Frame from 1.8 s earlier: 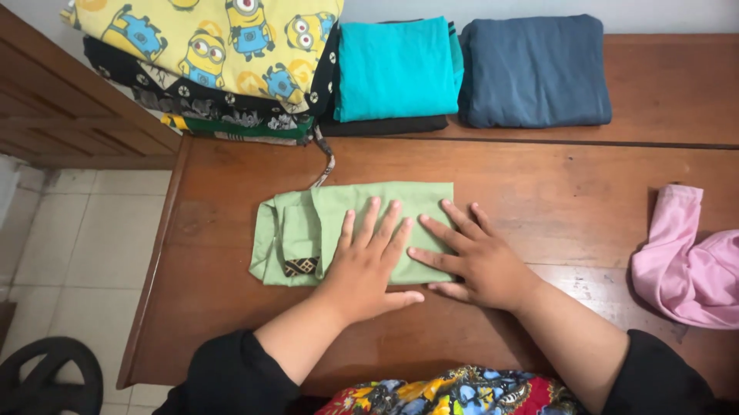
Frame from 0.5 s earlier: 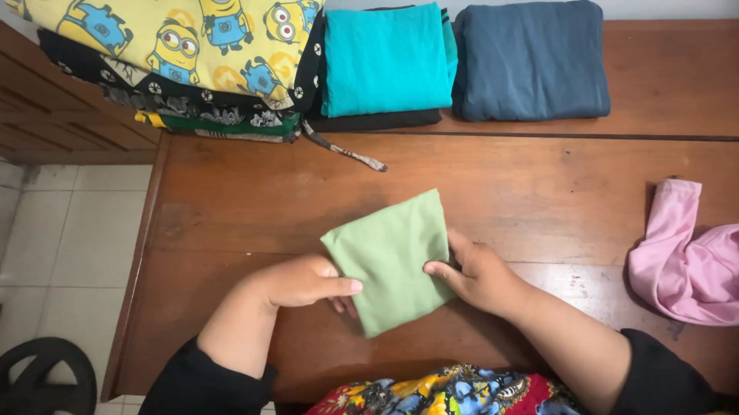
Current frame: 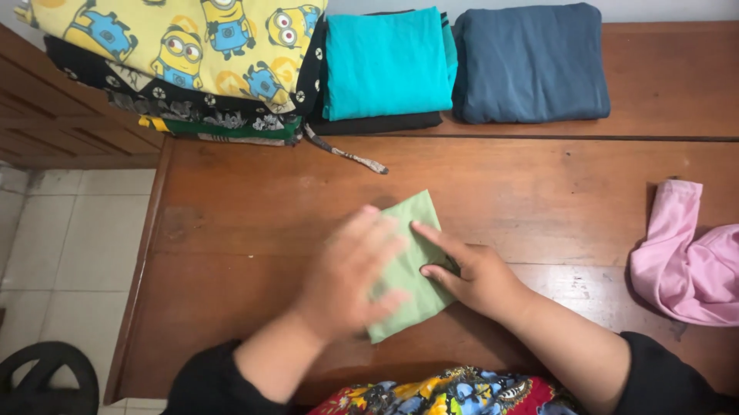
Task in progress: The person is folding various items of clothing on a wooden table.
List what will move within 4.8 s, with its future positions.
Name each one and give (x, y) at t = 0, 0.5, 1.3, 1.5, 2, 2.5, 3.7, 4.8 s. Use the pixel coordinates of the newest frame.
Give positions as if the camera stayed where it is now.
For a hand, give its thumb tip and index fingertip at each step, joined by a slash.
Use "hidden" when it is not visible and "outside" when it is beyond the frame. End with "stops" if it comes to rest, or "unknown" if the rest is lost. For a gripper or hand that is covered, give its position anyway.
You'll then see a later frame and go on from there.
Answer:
light green garment: (395, 265) (391, 262) (416, 243) (457, 239) (489, 105) (387, 50) (408, 41) (408, 41)
pink long-sleeved shirt: (692, 265) (692, 265) (692, 265) (692, 265) (692, 265) (692, 265) hidden (366, 248)
left hand: (403, 292)/(399, 238) (422, 326)/(400, 225) (385, 262)/(374, 195) (405, 280)/(393, 211) (403, 276)/(393, 207) (397, 274)/(394, 217) (389, 274)/(393, 223) (355, 208)/(338, 169)
right hand: (427, 274)/(419, 226) (406, 311)/(391, 256) (452, 269)/(436, 243) (481, 211)/(463, 192) (491, 134)/(524, 87) (403, 119)/(367, 90) unknown

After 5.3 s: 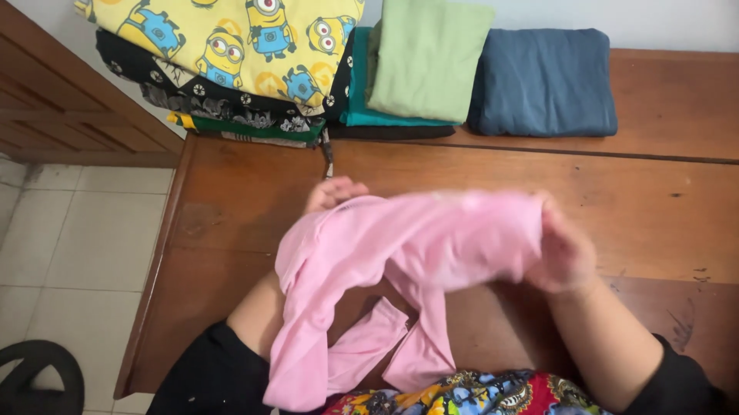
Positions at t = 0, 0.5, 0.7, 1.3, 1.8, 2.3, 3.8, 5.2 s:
pink long-sleeved shirt: (398, 248) (389, 215) (394, 215) (381, 213) (381, 229) (382, 224) (378, 217) (386, 236)
left hand: (343, 203)/(328, 172) (286, 194)/(292, 173) (316, 197)/(324, 194) (381, 273)/(377, 258) (376, 271)/(366, 260) (342, 285)/(339, 208) (317, 218)/(290, 159) (265, 179)/(240, 155)
right hand: (550, 223)/(526, 204) (451, 259)/(449, 217) (444, 263)/(441, 221) (442, 263)/(445, 215) (443, 262)/(447, 205) (442, 260)/(449, 203) (444, 257)/(449, 203) (483, 223)/(481, 206)

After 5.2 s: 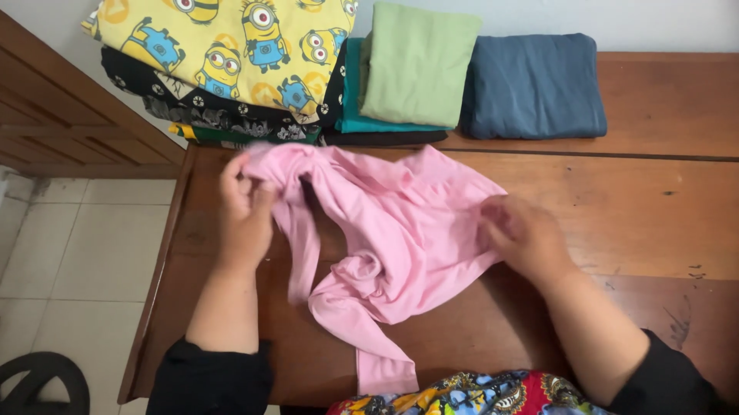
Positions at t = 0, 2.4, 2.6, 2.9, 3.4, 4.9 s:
pink long-sleeved shirt: (387, 236) (497, 135) (515, 220) (472, 256) (462, 249) (438, 250)
left hand: (269, 182)/(244, 158) (152, 162)/(95, 174) (272, 376)/(284, 370) (319, 288)/(330, 251) (386, 208)/(384, 190) (365, 205)/(337, 165)

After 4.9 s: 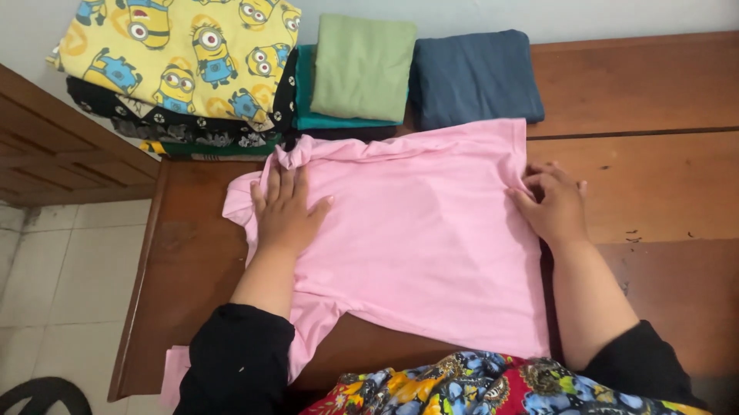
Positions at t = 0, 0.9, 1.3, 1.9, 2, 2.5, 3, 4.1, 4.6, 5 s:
pink long-sleeved shirt: (406, 236) (410, 236) (409, 234) (410, 229) (410, 230) (410, 229) (409, 231) (401, 236) (423, 305) (423, 279)
left hand: (331, 200)/(302, 165) (332, 202)/(304, 167) (331, 195)/(303, 163) (327, 190)/(298, 159) (327, 190)/(298, 159) (327, 189)/(298, 161) (326, 190)/(297, 159) (312, 389)/(322, 317) outside/(275, 403) (307, 327)/(298, 327)
right hand: (509, 191)/(524, 181) (531, 173)/(531, 162) (553, 177)/(546, 159) (563, 192)/(552, 186) (573, 187)/(565, 181) (542, 199)/(550, 211) (549, 200)/(552, 208) (570, 336)/(567, 333) (659, 330)/(651, 332) (556, 284)/(560, 249)

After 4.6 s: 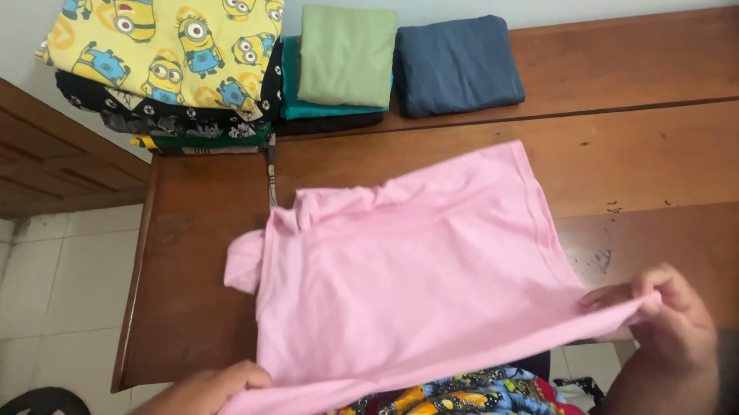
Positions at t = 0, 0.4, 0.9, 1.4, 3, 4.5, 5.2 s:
pink long-sleeved shirt: (416, 288) (416, 265) (419, 266) (424, 264) (408, 207) (405, 233) (410, 230)
left hand: outside/(274, 390) (303, 315)/(294, 316) (276, 308)/(270, 313) (298, 329)/(286, 332) (139, 309)/(181, 293) (276, 165)/(270, 166) (402, 284)/(414, 254)
right hand: (642, 299)/(634, 301) (545, 264)/(548, 230) (567, 273)/(576, 247) (520, 317)/(529, 268) (636, 224)/(627, 215) (471, 232)/(478, 186) (491, 276)/(488, 240)

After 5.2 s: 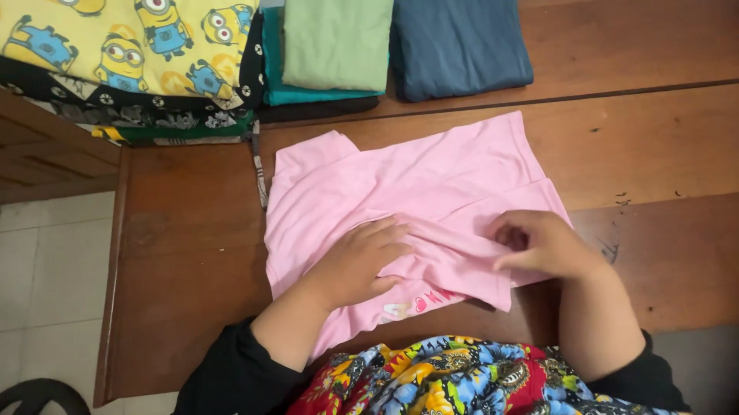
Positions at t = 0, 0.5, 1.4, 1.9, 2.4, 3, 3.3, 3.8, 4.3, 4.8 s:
pink long-sleeved shirt: (406, 225) (410, 228) (407, 222) (408, 220) (409, 221) (409, 221) (411, 220) (407, 220) (399, 220) (408, 245)
left hand: (399, 284)/(411, 252) (309, 301)/(317, 275) (400, 281)/(410, 246) (410, 293)/(406, 228) (411, 299)/(406, 229) (413, 304)/(406, 227) (413, 308)/(405, 228) (352, 217)/(313, 172) (290, 177)/(279, 172) (281, 247)/(280, 263)
right hand: (492, 274)/(489, 235) (510, 239)/(526, 183) (522, 208)/(546, 201) (533, 210)/(541, 191) (538, 201)/(542, 205) (526, 192)/(572, 153) (418, 276)/(414, 215) (453, 223)/(464, 176) (494, 169)/(485, 144) (541, 203)/(534, 161)

